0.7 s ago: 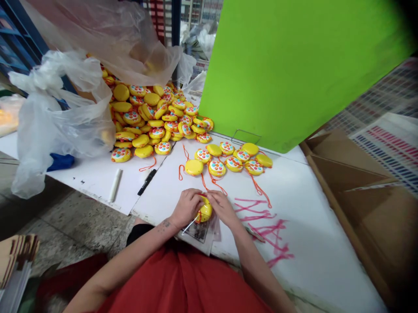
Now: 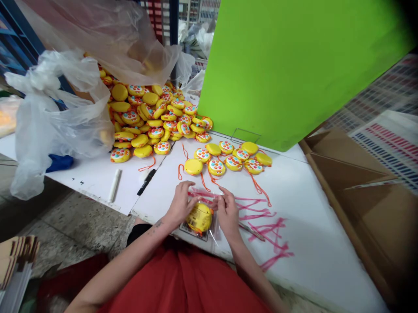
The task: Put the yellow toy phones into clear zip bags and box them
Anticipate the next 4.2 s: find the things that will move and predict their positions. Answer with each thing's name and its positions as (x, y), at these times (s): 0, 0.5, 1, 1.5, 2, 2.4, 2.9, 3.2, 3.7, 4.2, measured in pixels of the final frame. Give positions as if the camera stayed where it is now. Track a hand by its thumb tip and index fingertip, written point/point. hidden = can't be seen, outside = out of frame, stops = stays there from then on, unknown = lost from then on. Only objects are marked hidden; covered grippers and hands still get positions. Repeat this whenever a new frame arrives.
yellow round toy phone: (200, 217) (203, 220) (205, 223) (202, 217) (202, 217) (202, 215) (203, 214) (225, 202) (371, 228) hidden
clear bag with red strip: (199, 219) (202, 221) (204, 222) (202, 219) (202, 218) (202, 217) (204, 215) (227, 202) (377, 228) hidden
left hand: (200, 196)/(196, 185) (201, 199)/(204, 197) (202, 203)/(207, 201) (197, 197)/(198, 198) (196, 197)/(195, 199) (195, 196)/(198, 194) (191, 196)/(190, 202) (199, 202)/(196, 206) (207, 212)/(203, 207) (206, 212)/(203, 210)
right hand: (220, 197)/(219, 188) (209, 197)/(205, 186) (210, 193)/(205, 183) (263, 204)/(263, 202) (219, 197)/(217, 197) (219, 201)/(218, 196) (222, 196)/(218, 193) (248, 195)/(249, 184) (234, 174)/(236, 164) (212, 180)/(213, 166)

